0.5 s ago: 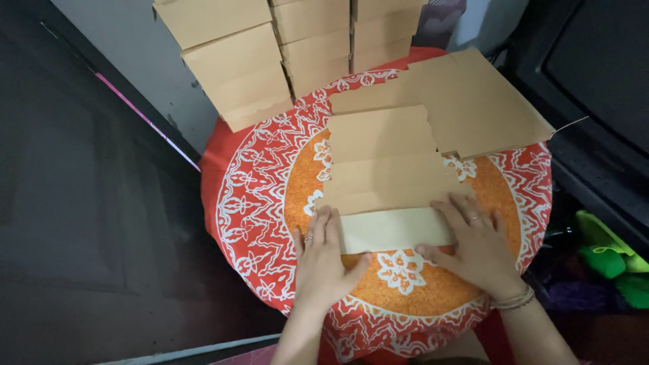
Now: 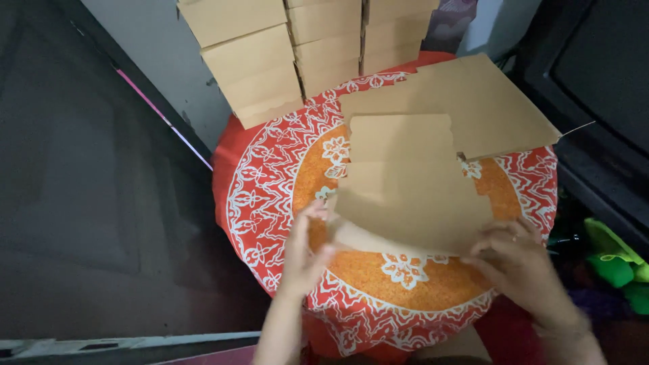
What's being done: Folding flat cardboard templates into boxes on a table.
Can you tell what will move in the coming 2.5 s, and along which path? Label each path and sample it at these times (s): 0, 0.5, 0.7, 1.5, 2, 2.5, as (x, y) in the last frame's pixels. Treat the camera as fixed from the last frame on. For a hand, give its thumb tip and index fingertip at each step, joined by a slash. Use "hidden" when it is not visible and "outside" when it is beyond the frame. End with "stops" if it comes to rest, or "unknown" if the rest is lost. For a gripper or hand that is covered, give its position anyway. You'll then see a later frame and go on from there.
flat cardboard box template: (404, 188) (408, 216) (402, 192) (405, 190) (406, 191) (399, 193)
left hand: (329, 243)/(322, 205) (376, 264)/(391, 251) (311, 222)/(343, 212) (405, 248)/(396, 204) (419, 258)/(392, 206) (418, 259)/(392, 205)
right hand: (465, 261)/(473, 255) (512, 241)/(516, 243) (479, 157)/(493, 151) (399, 234)/(391, 202) (428, 227)/(420, 197) (450, 223)/(447, 193)

